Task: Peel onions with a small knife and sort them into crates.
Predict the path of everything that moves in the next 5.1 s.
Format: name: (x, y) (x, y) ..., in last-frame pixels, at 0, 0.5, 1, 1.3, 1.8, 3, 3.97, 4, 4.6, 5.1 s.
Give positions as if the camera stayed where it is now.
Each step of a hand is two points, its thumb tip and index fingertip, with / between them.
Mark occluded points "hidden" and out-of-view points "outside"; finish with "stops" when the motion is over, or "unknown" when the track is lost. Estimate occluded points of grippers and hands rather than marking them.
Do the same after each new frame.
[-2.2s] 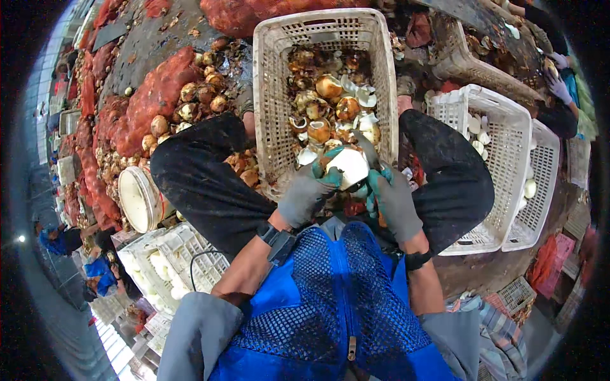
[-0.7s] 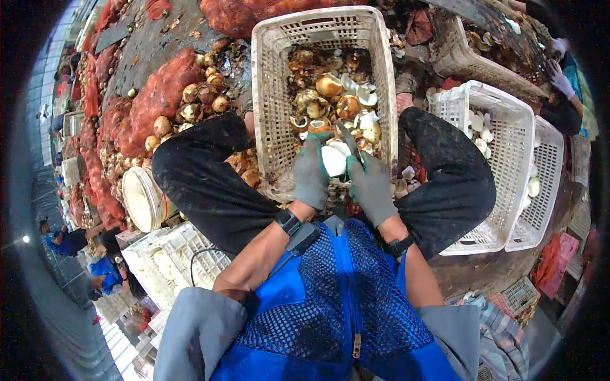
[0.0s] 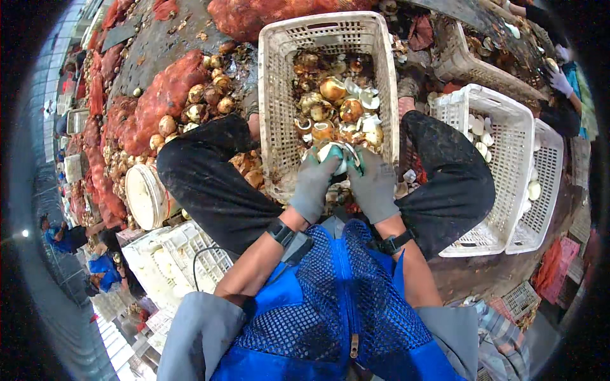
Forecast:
small knife: (356, 160) (358, 140) (384, 140) (392, 144) (356, 137) (358, 160) (394, 131) (393, 131) (380, 135) (388, 142)
white peeled onion: (334, 157) (339, 161) (339, 162) (336, 162) (334, 166) (335, 164) (180, 177) (166, 187) hidden hidden
left hand: (335, 157)/(338, 154) (334, 163)/(340, 156) (333, 166)/(339, 154) (325, 158)/(334, 149) (332, 164)/(333, 151) (338, 154)/(341, 141) (147, 184)/(176, 147) (134, 196)/(157, 157) (176, 214)/(189, 200) (217, 149)/(217, 147)
right hand: (349, 165)/(358, 150) (357, 168)/(356, 160) (365, 159)/(365, 151) (363, 158)/(381, 148) (348, 164)/(352, 157) (343, 168)/(356, 146) (383, 141)/(385, 138) (384, 141)/(387, 139) (375, 152)/(376, 145) (385, 158)/(389, 155)

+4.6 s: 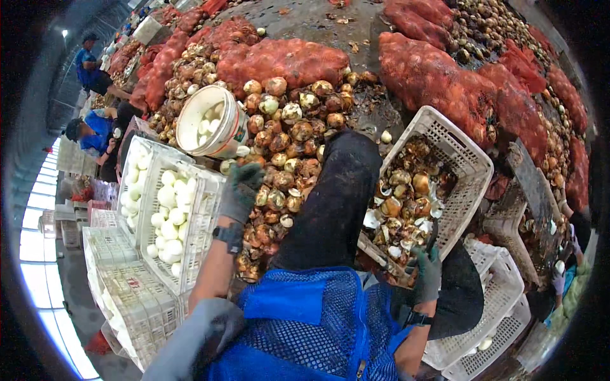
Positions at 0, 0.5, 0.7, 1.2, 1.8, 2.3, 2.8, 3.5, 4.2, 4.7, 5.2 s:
small knife: (432, 239) (431, 246) (428, 252) (425, 254) (425, 242) (438, 214) (466, 162) (440, 205) (444, 231) (420, 243) (412, 244)
large brown onion: (322, 89) (322, 89) (322, 89) (321, 92) (332, 117) (341, 116) (441, 146) (408, 216) (410, 226) (400, 222) (403, 230)
left hand: (232, 164)/(252, 164) (305, 145)/(303, 142) (310, 122)/(309, 119) (328, 92)/(326, 83) (337, 127)/(334, 112) (348, 119)/(339, 114) (445, 153)/(451, 150) (408, 224)/(412, 197) (399, 227)/(406, 223) (397, 219)/(400, 211) (405, 241)/(409, 213)
right hand: (422, 248)/(422, 243) (423, 256)/(424, 256) (420, 257)/(423, 256) (415, 263)/(423, 259) (414, 253)/(418, 251) (429, 229)/(436, 225) (458, 181)/(451, 173) (424, 226)/(421, 223) (433, 241)/(427, 235) (404, 256)/(427, 237) (397, 256)/(416, 244)

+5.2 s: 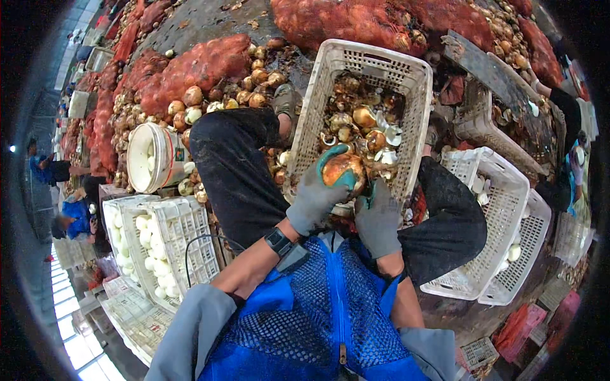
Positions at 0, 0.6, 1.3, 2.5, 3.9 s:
small knife: (370, 183) (381, 163) (399, 165) (370, 177) (392, 168)
large brown onion: (343, 173) (347, 172) (361, 180) (351, 176) (355, 176)
left hand: (350, 184)/(346, 153) (332, 163)/(347, 145) (363, 185)/(365, 168) (356, 189)/(352, 154) (354, 188)/(357, 172)
right hand: (360, 202)/(373, 181) (370, 181)/(365, 182) (385, 181)/(385, 170) (363, 206)/(379, 178) (369, 180)/(373, 168)

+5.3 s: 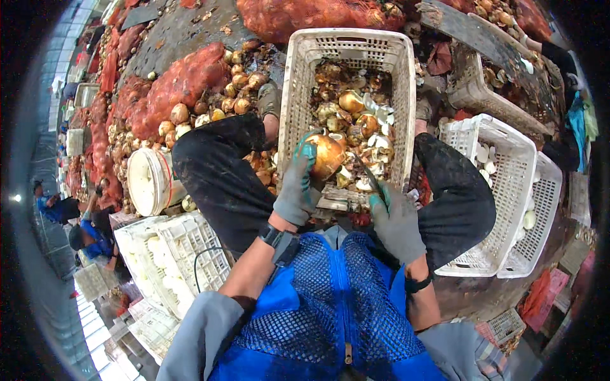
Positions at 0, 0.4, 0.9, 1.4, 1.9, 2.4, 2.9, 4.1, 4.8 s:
small knife: (372, 178) (353, 180) (356, 176) (384, 163) (386, 151) (384, 143) (371, 159) (412, 155) (393, 158)
large brown onion: (324, 156) (325, 160) (329, 164) (339, 166) (364, 179) (357, 181) (341, 168) (361, 178) (359, 184)
left hand: (302, 153)/(317, 142) (318, 154)/(322, 143) (333, 164)/(320, 146) (324, 155)/(336, 146) (355, 174)/(351, 156) (351, 173)/(355, 165) (330, 156)/(344, 147) (352, 172)/(359, 149) (356, 175)/(362, 157)
right hand: (374, 211)/(378, 197) (361, 207)/(369, 178) (363, 203)/(368, 181) (379, 193)/(380, 187) (376, 171)/(376, 171) (375, 163)/(375, 167) (367, 190)/(376, 164) (391, 166)/(386, 165) (383, 173)/(392, 168)

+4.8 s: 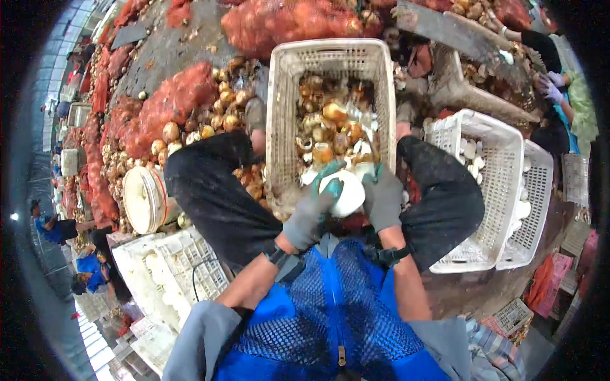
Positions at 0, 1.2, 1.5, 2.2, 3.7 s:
small knife: (376, 164) (370, 168) (392, 152) (378, 226) (348, 175)
large brown onion: (343, 192) (337, 188) (337, 182) (326, 186) (325, 175)
left hand: (337, 183)/(343, 166) (342, 186)/(343, 180) (329, 176)/(340, 156) (325, 213)/(327, 169) (309, 174)/(327, 162)
right hand: (366, 180)/(375, 174) (353, 186)/(361, 172) (372, 170)/(368, 172) (408, 190)/(390, 186) (344, 198)/(350, 170)

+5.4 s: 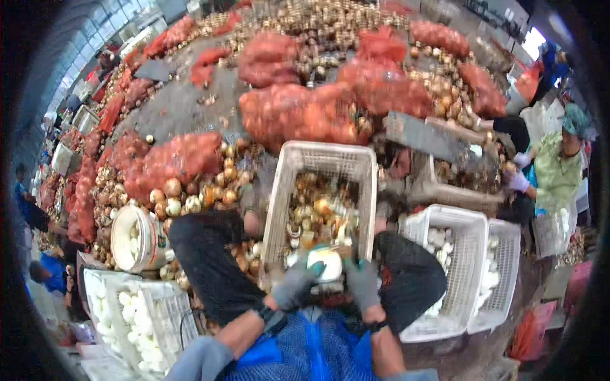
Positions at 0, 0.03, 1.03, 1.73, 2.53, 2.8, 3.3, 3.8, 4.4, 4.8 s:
small knife: (355, 252) (359, 250) (345, 261) (336, 266) (365, 253) (363, 252) (348, 246) (349, 244) (346, 252) (341, 259)
large brown onion: (325, 265) (325, 263) (325, 264) (324, 263) (320, 260) (310, 251) (159, 232) hidden hidden hidden
left hand: (324, 266)/(325, 251) (324, 267)/(323, 249) (332, 278)/(330, 251) (331, 278)/(328, 247) (308, 252)/(323, 247) (288, 245)/(309, 238) (135, 232)/(157, 218) (151, 243)/(157, 238) (208, 203)/(196, 197) (217, 206)/(203, 191)
right hand: (347, 260)/(350, 262) (350, 256)/(350, 261) (345, 278)/(350, 254) (341, 288)/(349, 261) (359, 271)/(361, 262) (354, 262)/(362, 252) (345, 260)/(348, 260) (340, 260)/(344, 253) (342, 267)/(346, 264) (330, 268)/(341, 265)

